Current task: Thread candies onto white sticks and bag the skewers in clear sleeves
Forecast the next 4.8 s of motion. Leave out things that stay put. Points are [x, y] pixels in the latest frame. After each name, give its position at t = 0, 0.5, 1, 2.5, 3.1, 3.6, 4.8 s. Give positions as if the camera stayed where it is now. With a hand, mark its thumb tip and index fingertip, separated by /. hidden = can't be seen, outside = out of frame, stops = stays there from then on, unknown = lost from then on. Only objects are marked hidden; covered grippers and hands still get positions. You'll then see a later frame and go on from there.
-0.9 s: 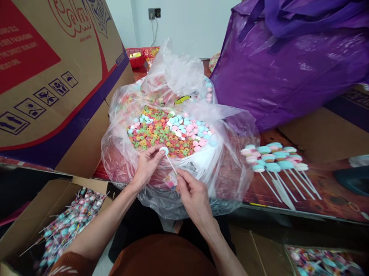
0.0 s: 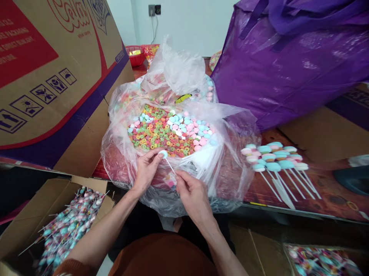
white stick: [172, 168] [172, 169] [180, 165] [182, 162] [177, 166] [189, 158] [189, 161]
blue and white marshmallow: [163, 154] [168, 162] [179, 163] [181, 159] [175, 162] [189, 158] [189, 163]
small ring candy: hidden hidden hidden [176, 146] [172, 151] [188, 153] [188, 159]
left hand: [163, 154]/[164, 150] [169, 161]/[173, 157] [170, 145]/[174, 144] [180, 152]/[177, 144] [175, 149]/[174, 147] [185, 143]/[184, 144] unknown
right hand: [177, 176]/[168, 172] [171, 170]/[166, 174] [182, 170]/[179, 174] [184, 168]/[179, 170] [179, 171]/[175, 174] [190, 164]/[188, 174] [192, 169]/[188, 176]

